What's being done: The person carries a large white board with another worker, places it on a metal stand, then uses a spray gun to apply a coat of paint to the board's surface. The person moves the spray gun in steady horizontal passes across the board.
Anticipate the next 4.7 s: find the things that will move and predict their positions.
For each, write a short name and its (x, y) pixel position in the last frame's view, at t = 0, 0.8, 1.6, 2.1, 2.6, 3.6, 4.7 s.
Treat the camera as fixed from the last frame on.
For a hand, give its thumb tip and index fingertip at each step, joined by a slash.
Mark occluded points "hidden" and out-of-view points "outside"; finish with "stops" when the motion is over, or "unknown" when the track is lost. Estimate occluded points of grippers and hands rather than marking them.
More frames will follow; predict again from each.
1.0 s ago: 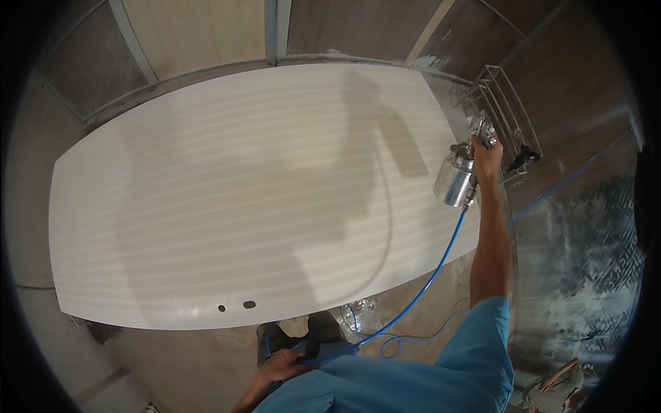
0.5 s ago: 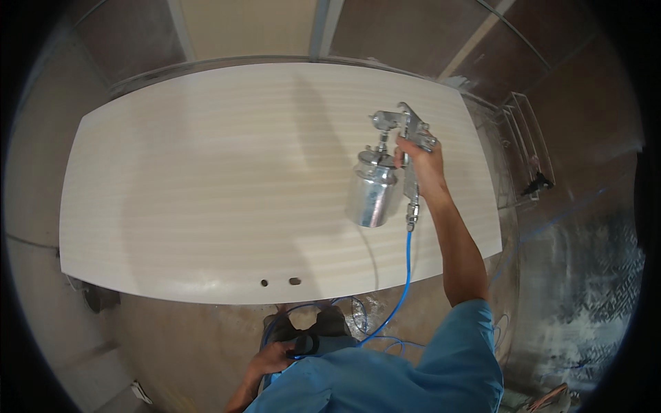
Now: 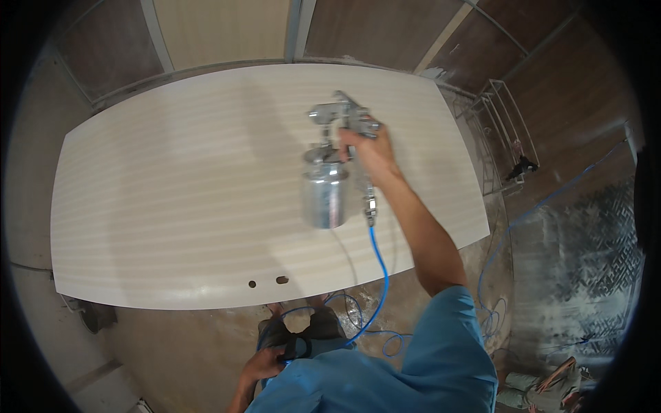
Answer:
silver spray gun with paint cup: (333, 161) (457, 178) (284, 194) (480, 181) (467, 193) (438, 204) (348, 235)
blue air hose: (379, 309) (423, 302) (361, 318) (434, 306) (424, 318) (409, 328) (356, 346)
left hand: (290, 368)/(292, 354) (338, 355)/(328, 345) (286, 374)/(286, 361) (352, 362)/(344, 351) (329, 370)/(327, 352) (320, 371)/(317, 354) (272, 380)/(269, 362)
right hand: (341, 134)/(344, 135) (474, 159)/(475, 159) (297, 168)/(300, 168) (491, 162)/(491, 163) (485, 178)/(485, 179) (448, 191)/(449, 188) (366, 219)/(367, 218)

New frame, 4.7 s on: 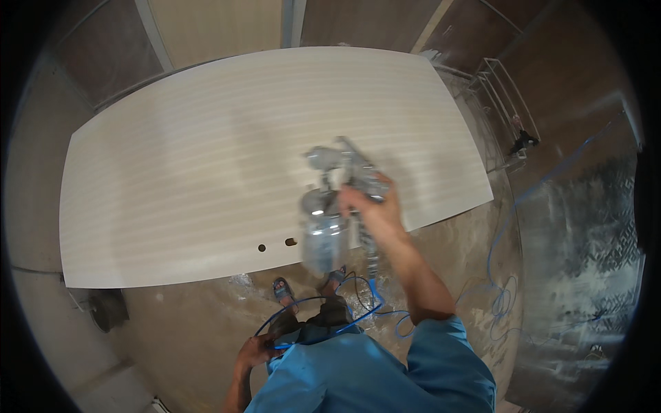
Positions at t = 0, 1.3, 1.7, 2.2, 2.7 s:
silver spray gun with paint cup: (333, 200) (464, 176) (339, 204) (374, 206) (496, 185)
blue air hose: (360, 319) (417, 295) (364, 324) (377, 316) (443, 289)
left hand: (281, 355)/(278, 338) (334, 333)/(334, 318) (290, 356)/(283, 341) (300, 353)/(295, 339) (353, 334)/(353, 319)
right hand: (348, 185)/(349, 185) (477, 163)/(477, 163) (349, 189)/(350, 188) (389, 192)/(389, 190) (506, 171)/(509, 162)

